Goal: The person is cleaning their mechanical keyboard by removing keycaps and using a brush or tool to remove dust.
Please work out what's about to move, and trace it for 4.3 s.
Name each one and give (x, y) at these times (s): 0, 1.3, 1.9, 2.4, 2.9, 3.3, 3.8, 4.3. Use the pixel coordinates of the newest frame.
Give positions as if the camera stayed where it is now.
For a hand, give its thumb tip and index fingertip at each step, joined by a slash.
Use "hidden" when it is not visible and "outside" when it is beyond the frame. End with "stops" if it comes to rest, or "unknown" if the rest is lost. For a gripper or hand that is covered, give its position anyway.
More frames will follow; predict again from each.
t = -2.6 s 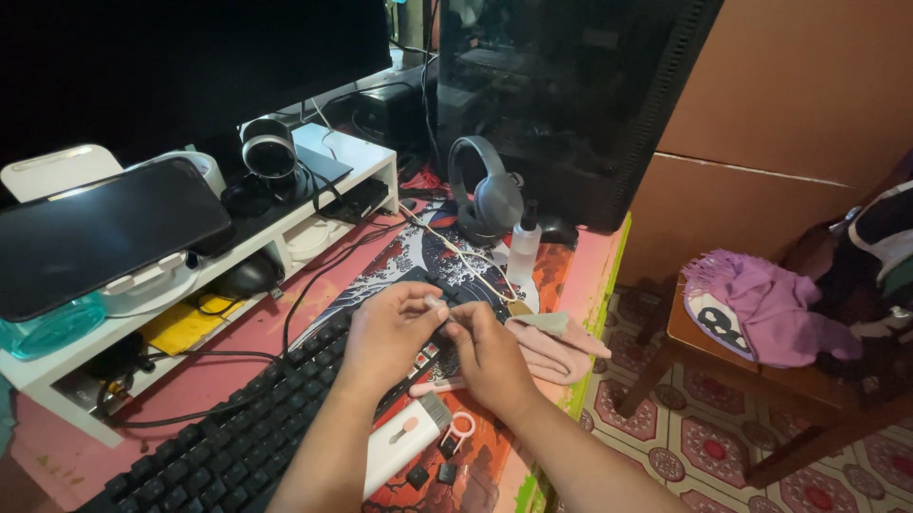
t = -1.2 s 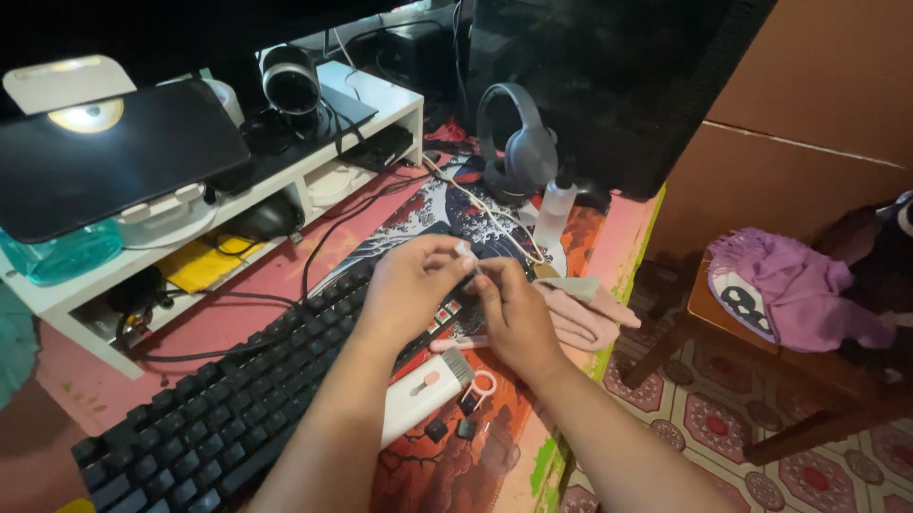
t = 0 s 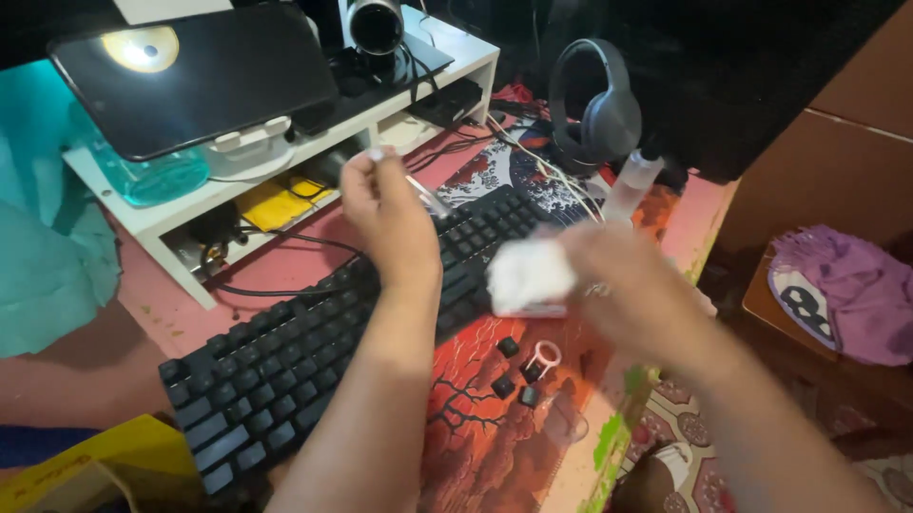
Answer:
white and grey cleaning brush: (531, 278) (502, 211) (504, 224) (530, 205) (527, 229) (539, 229) (608, 258) (629, 264)
small clear spray bottle: (418, 190) (429, 198) (431, 201) (434, 203) (436, 203) (439, 203) (507, 229) (527, 253)
left hand: (386, 154)/(394, 156) (395, 156)/(405, 164) (401, 157)/(406, 166) (404, 158)/(410, 168) (406, 158)/(411, 167) (409, 160)/(414, 169) (510, 194)/(518, 190) (537, 220)/(549, 225)
right hand: (574, 294)/(551, 245) (474, 246)/(517, 199) (479, 254)/(514, 203) (513, 233)/(535, 180) (530, 251)/(535, 189) (537, 258)/(537, 190) (612, 259)/(616, 222) (636, 262)/(633, 225)

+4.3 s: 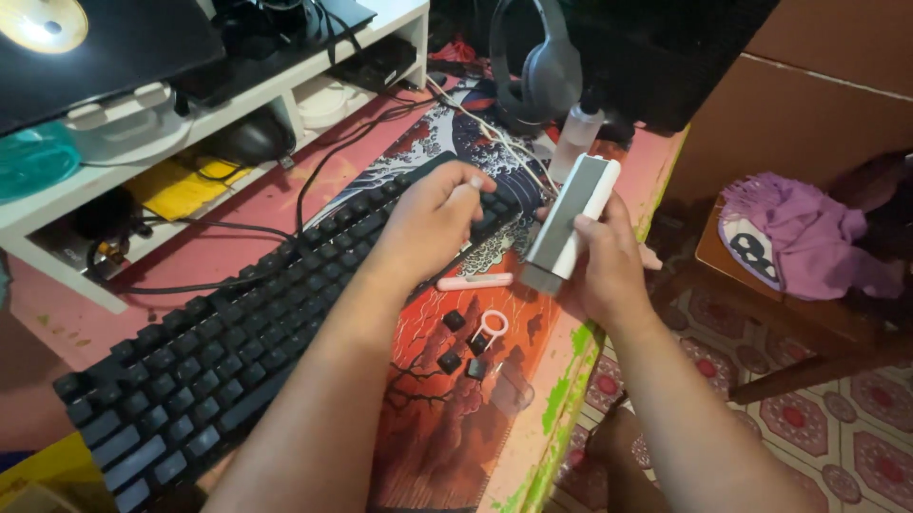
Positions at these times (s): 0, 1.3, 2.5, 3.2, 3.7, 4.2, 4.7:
white and grey cleaning brush: (571, 224) (556, 225) (547, 237) stops
pink cleaning pen: (475, 281) (475, 281) (507, 205) (511, 212) (517, 216) (512, 206) (535, 204)
left hand: (474, 185)/(489, 190) (453, 335)/(463, 301) (491, 203)/(490, 182) (507, 213)/(504, 198) (510, 227)/(511, 221) (512, 202)/(504, 196) (515, 223)/(519, 201)
right hand: (581, 221)/(577, 183) (542, 223)/(575, 183) (515, 219)/(532, 207) (528, 224)/(535, 214) (527, 220)/(530, 202) (523, 223)/(527, 184) (563, 199)/(567, 174)

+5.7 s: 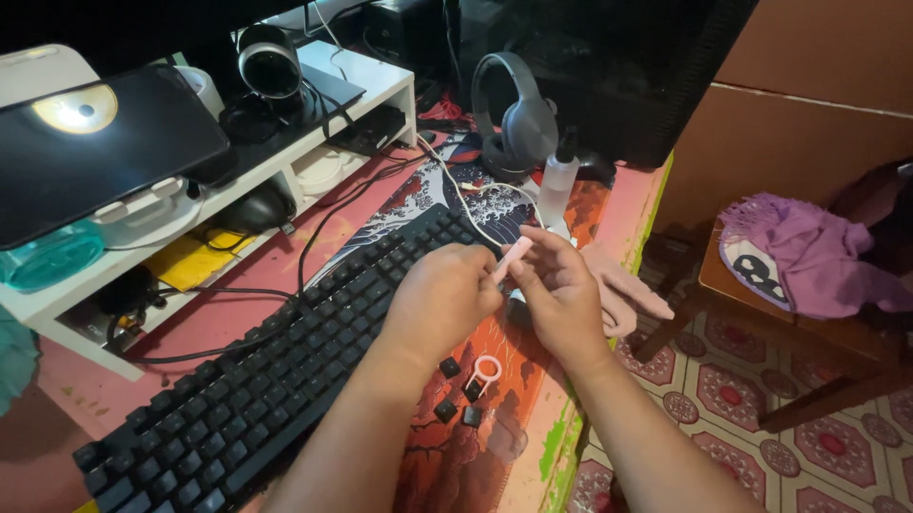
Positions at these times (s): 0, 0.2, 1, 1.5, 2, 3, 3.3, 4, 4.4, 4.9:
pink cleaning pen: (511, 259) (511, 260) (516, 254) (514, 251) (528, 244) (511, 237) (515, 256) (499, 251) (506, 254) (495, 238)
left hand: (494, 285)/(485, 279) (491, 284)/(483, 281) (481, 263)/(477, 249) (476, 246)/(475, 243) (455, 239)/(473, 243) (469, 224)/(453, 219) (505, 256)/(496, 241) (491, 255)/(484, 224) (498, 263)/(495, 233) (486, 249)/(480, 228)
right hand: (516, 265)/(522, 232) (515, 266)/(521, 233) (524, 258)/(542, 236) (524, 262)/(544, 244) (549, 249)/(564, 232) (544, 249)/(540, 236) (524, 260)/(522, 245) (534, 254)/(531, 235) stops

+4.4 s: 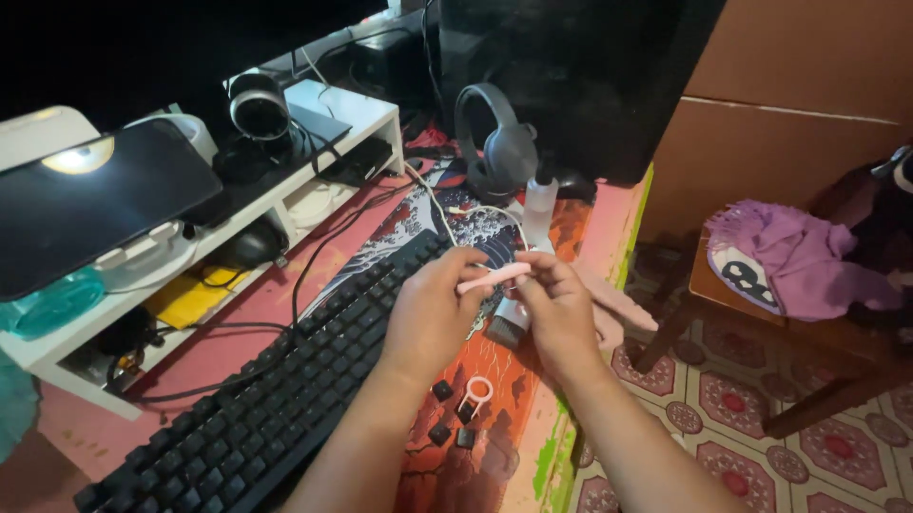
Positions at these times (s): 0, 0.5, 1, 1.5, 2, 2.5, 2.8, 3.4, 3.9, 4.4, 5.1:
pink cleaning pen: (494, 276) (482, 263) (496, 272) (486, 285) (448, 116) outside outside outside (463, 205) (441, 266) (438, 275)
left hand: (486, 286)/(481, 258) (473, 274)/(467, 254) (481, 295)/(488, 270) (488, 287)/(487, 273) (458, 121)/(457, 124) outside outside outside (456, 219)/(459, 205) (418, 251)/(434, 247) (428, 263)/(425, 233)
right hand: (521, 278)/(518, 258) (522, 279)/(523, 254) (510, 277)/(518, 249) (512, 276)/(508, 274) (606, 49)/outside outside outside outside (479, 201)/(470, 185) (463, 303)/(465, 285) (465, 312)/(462, 295)

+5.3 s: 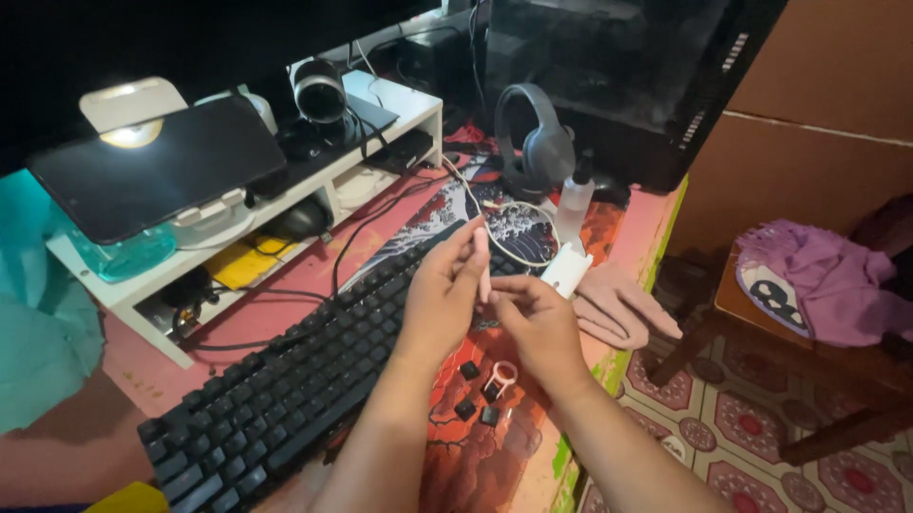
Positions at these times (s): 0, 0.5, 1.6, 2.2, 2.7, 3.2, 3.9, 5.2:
pink cleaning pen: (482, 264) (499, 262) (493, 255) (513, 262) (548, 248) (516, 255) (494, 282) (477, 283)
left hand: (482, 252)/(484, 221) (503, 262)/(510, 235) (485, 247)/(476, 224) (496, 259)/(486, 251) (512, 262)/(504, 258) (319, 247)/(363, 231) (331, 248)/(373, 231) (338, 244)/(377, 228)
right hand: (494, 297)/(488, 286) (495, 297)/(517, 277) (531, 272)/(531, 272) (570, 260)/(561, 260) (549, 259)/(539, 244) (521, 261)/(529, 251) (487, 285)/(494, 272) (471, 294)/(475, 278)

